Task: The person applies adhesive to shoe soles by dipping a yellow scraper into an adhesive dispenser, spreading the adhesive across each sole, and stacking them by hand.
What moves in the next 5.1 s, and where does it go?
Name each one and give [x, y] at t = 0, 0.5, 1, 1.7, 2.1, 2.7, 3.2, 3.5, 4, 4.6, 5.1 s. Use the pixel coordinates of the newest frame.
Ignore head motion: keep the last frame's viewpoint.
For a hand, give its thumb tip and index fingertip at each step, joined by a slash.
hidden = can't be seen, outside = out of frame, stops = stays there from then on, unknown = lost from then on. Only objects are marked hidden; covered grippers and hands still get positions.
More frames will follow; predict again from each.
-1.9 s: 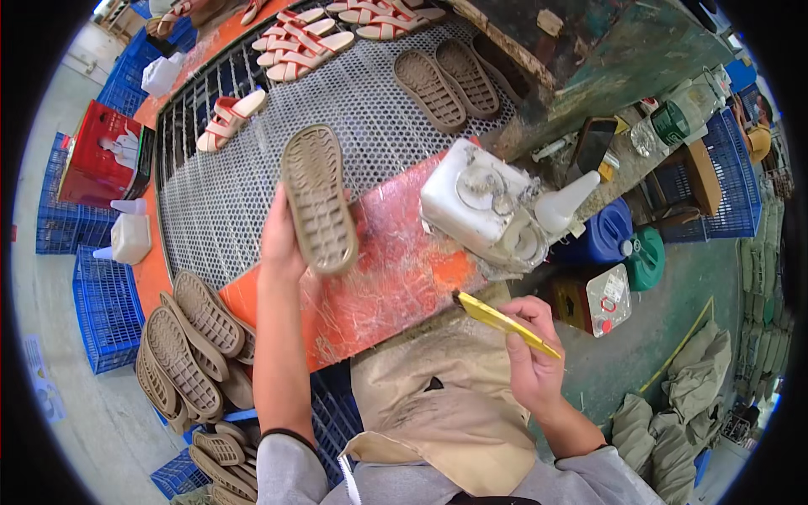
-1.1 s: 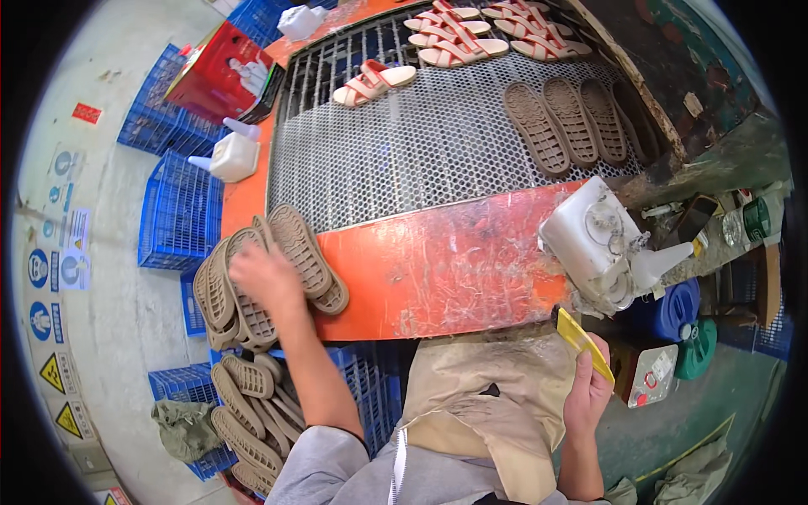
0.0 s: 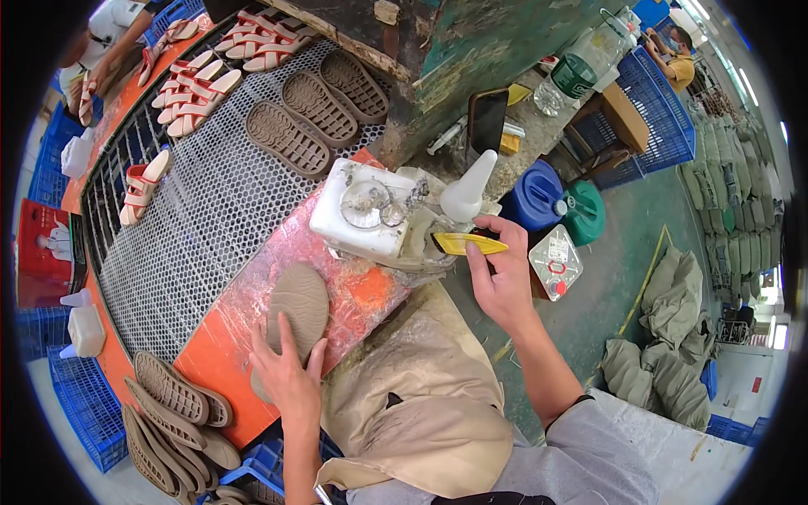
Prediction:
yellow scraper brush: [471, 244] [499, 260] [363, 348] [382, 454] [398, 457] [473, 315] [468, 241] [490, 269] [362, 342] [394, 425] [366, 462]
brown shoe sole: [293, 324] [252, 357] [327, 358] [338, 361] [373, 430] [322, 367] [302, 347] [311, 344] [336, 347] [310, 352] [373, 421]
left hand: [310, 343]/[287, 316] [300, 374]/[271, 346] [318, 385]/[303, 329] [315, 374]/[316, 327] [377, 427]/[370, 361] [275, 377]/[302, 337] [253, 357]/[282, 316] [269, 350]/[299, 309] [290, 361]/[309, 320] [271, 362]/[299, 314] [355, 379]/[373, 344]
right hand: [473, 248]/[468, 245] [500, 265]/[487, 262] [373, 350]/[351, 348] [389, 452]/[380, 451] [412, 456]/[394, 456] [475, 327]/[468, 326] [476, 244]/[477, 250] [497, 270]/[488, 280] [371, 349]/[357, 345] [399, 426]/[383, 418] [384, 457]/[361, 454]

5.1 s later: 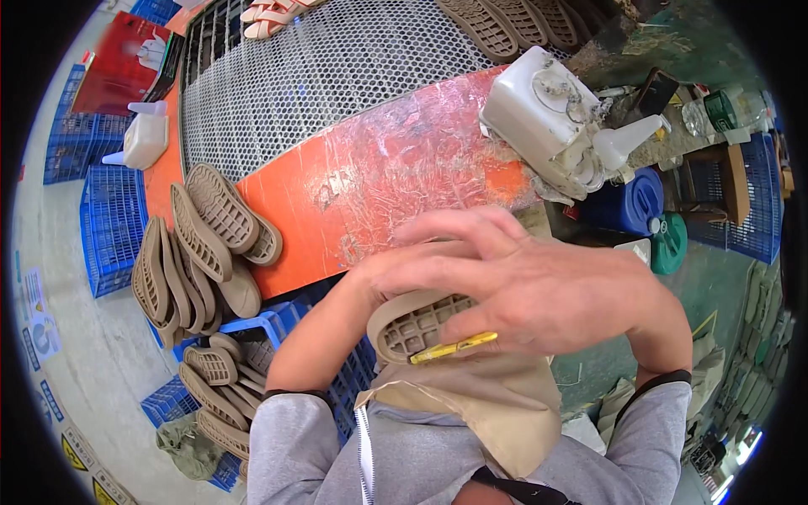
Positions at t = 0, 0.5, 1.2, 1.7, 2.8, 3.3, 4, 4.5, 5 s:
yellow scraper brush: [453, 347] [561, 293] [566, 242] [552, 231] [606, 185] [611, 229] [489, 236] [469, 327] [512, 339]
brown shoe sole: [461, 309] [463, 281] [411, 33] [449, 30] stops
brown shoe sole: [199, 234] [199, 234] [199, 234] [199, 234] [398, 152] [384, 198] [436, 211] [451, 217] [466, 314]
left hand: [468, 252]/[500, 225] [469, 239]/[495, 241] [382, 25]/[399, 28] [224, 165]/[205, 171] [400, 200]/[361, 141] [415, 225]/[388, 182] [386, 217]/[412, 181] [397, 239]/[422, 192] [458, 326]/[479, 239]
right hand: [480, 346]/[450, 335] [572, 290]/[546, 269] [559, 256]/[551, 233] [549, 244]/[540, 227] [610, 189]/[605, 189] [614, 234]/[605, 218] [500, 244]/[476, 234] [483, 325]/[464, 315] [523, 347]/[501, 342]

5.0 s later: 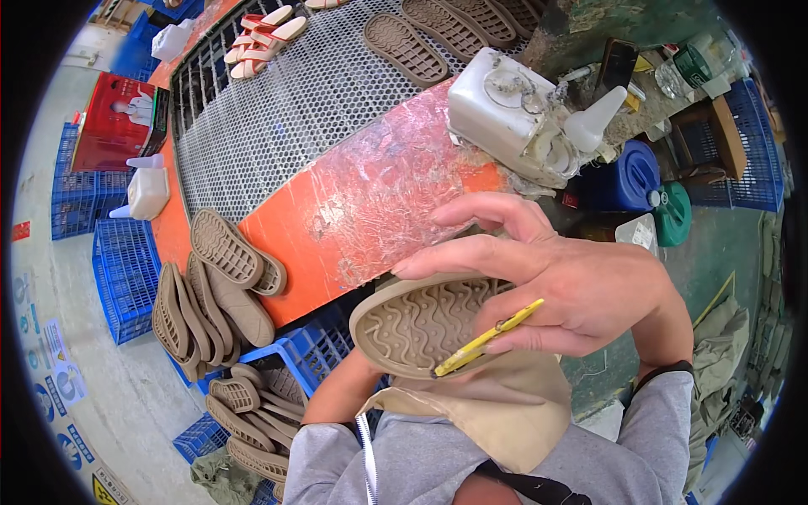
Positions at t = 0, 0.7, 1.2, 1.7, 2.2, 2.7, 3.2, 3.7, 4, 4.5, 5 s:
yellow scraper brush: [489, 337] [593, 169] [606, 188] [469, 223] [478, 305] [449, 348] [517, 325] [526, 282] [543, 237] [532, 222] [510, 251]
brown shoe sole: [448, 318] [390, 211] [401, 210] [430, 227] [416, 205] [464, 281] [460, 315] [370, 197] [347, 48] outside outside
left hand: [441, 330]/[451, 247] [330, 227]/[369, 186] [352, 218]/[389, 182] [374, 231]/[408, 197] [374, 222]/[420, 177] [434, 244]/[470, 217] [458, 257]/[492, 254] [331, 180]/[378, 159] [319, 39]/[342, 28] [318, 60]/[311, 64] [251, 248]/[213, 262]
right hand: [498, 343]/[480, 340] [598, 175]/[594, 183] [605, 193]/[595, 195] [476, 232]/[462, 228] [483, 308]/[467, 299] [463, 349]/[447, 343] [535, 322]/[504, 318] [523, 291]/[505, 269] [538, 250]/[527, 232] [530, 236]/[519, 219] [512, 263]/[502, 247]

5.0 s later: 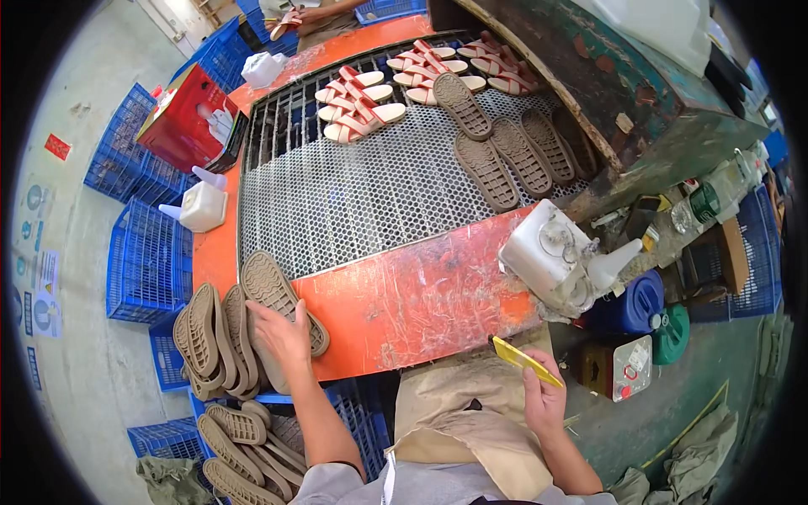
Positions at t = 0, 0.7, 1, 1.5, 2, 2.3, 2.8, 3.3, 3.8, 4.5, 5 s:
yellow scraper brush: [528, 362] [539, 343] [565, 336] [606, 314] [600, 302] [601, 338] [502, 340] [487, 402] [487, 419] [598, 338] [598, 299]
brown shoe sole: [312, 333] [392, 289] [399, 292] [395, 299] [410, 343] [435, 323] [468, 334] [471, 330] [501, 373] [471, 331] [459, 317]
left hand: [298, 305]/[257, 303] [399, 318]/[392, 293] [422, 310]/[395, 288] [420, 333]/[401, 288] [416, 376]/[409, 348] [449, 358]/[437, 321] [409, 332]/[466, 312] [418, 335]/[447, 307] [496, 373]/[505, 324] [421, 347]/[442, 317] [402, 308]/[433, 293]
right hand: [527, 372]/[522, 359] [534, 353]/[527, 347] [560, 346]/[554, 339] [609, 318]/[603, 318] [602, 306]/[599, 311] [604, 339]/[595, 332] [514, 342]/[497, 338] [492, 403]/[487, 401] [495, 423]/[488, 421] [594, 356]/[588, 358] [603, 304]/[600, 307]

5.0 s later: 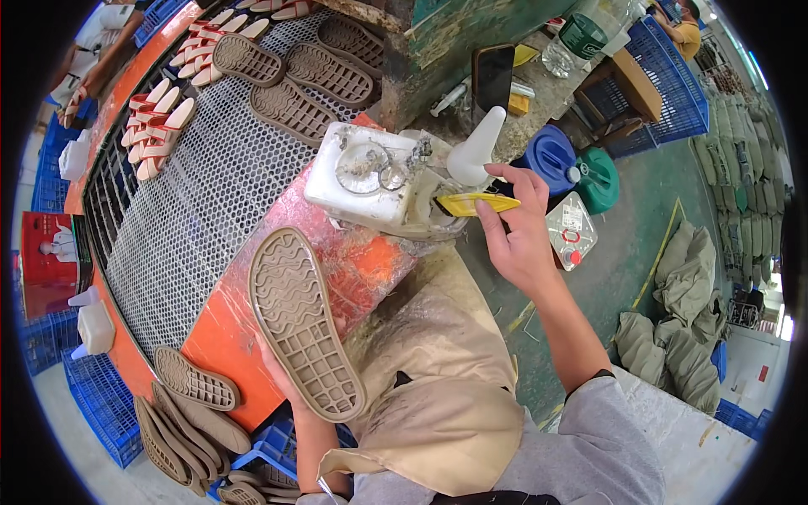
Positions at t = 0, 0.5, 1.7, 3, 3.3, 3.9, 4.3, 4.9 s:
yellow scraper brush: [477, 203] [449, 281] [389, 447] [458, 322] [461, 302] [499, 228] [478, 207] [479, 269]
brown shoe sole: [304, 323] [322, 334] [365, 390] [234, 159] [259, 142] stops
brown shoe sole: [196, 379] [196, 379] [196, 379] [196, 379] [196, 379] [210, 305] [245, 299] [287, 330]
left hand: [258, 335]/[282, 296] [278, 338]/[315, 293] [324, 362]/[358, 316] [214, 159]/[234, 148] [217, 237]/[203, 233] [228, 329]/[208, 322] [264, 316]/[227, 304] [329, 332]/[284, 307]
right hand: [486, 208]/[485, 212] [468, 275]/[449, 278] [399, 444]/[388, 439] [459, 337]/[443, 326] [461, 316]/[448, 305] [504, 236]/[499, 224] [484, 213]/[481, 213] [496, 266]/[478, 255]

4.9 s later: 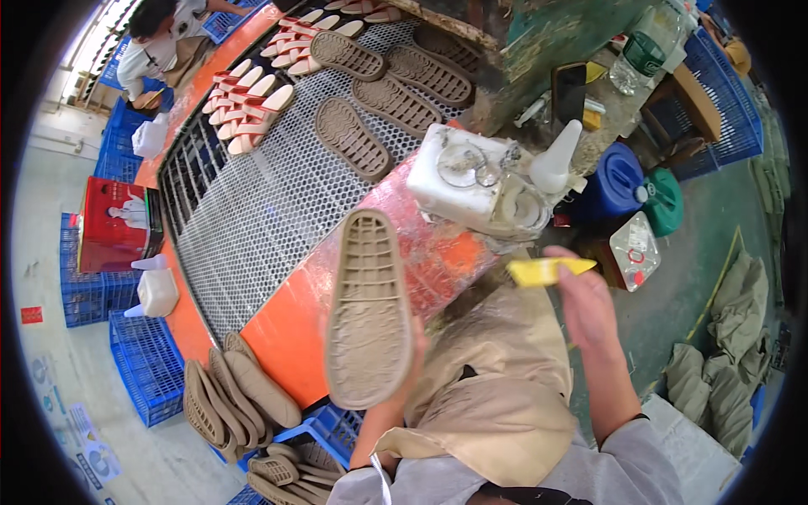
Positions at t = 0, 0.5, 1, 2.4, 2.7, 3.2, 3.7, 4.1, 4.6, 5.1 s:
yellow scraper brush: [550, 270] [447, 329] [458, 417] [550, 211] [560, 261] [451, 326] [469, 393] [440, 423] [524, 372] [502, 339]
brown shoe sole: [367, 309] [412, 321] [440, 363] [381, 298] [399, 300] [417, 315] [396, 325] [429, 397] [444, 380] [343, 262]
left hand: [405, 318]/[366, 289] [367, 332]/[382, 284] [397, 342]/[410, 288] [331, 306]/[353, 274] [345, 307]/[380, 271] [366, 318]/[396, 281] [363, 317]/[399, 278] [438, 338]/[469, 308] [453, 339]/[478, 329] [316, 247]/[351, 227]
right hand: [566, 268]/[551, 257] [461, 330]/[446, 330] [464, 417]/[456, 415] [561, 215]/[558, 223] [567, 259]/[555, 267] [462, 326]/[448, 327] [477, 394]/[466, 392] [449, 426]/[442, 413] [531, 381]/[511, 377] [500, 352]/[485, 337]

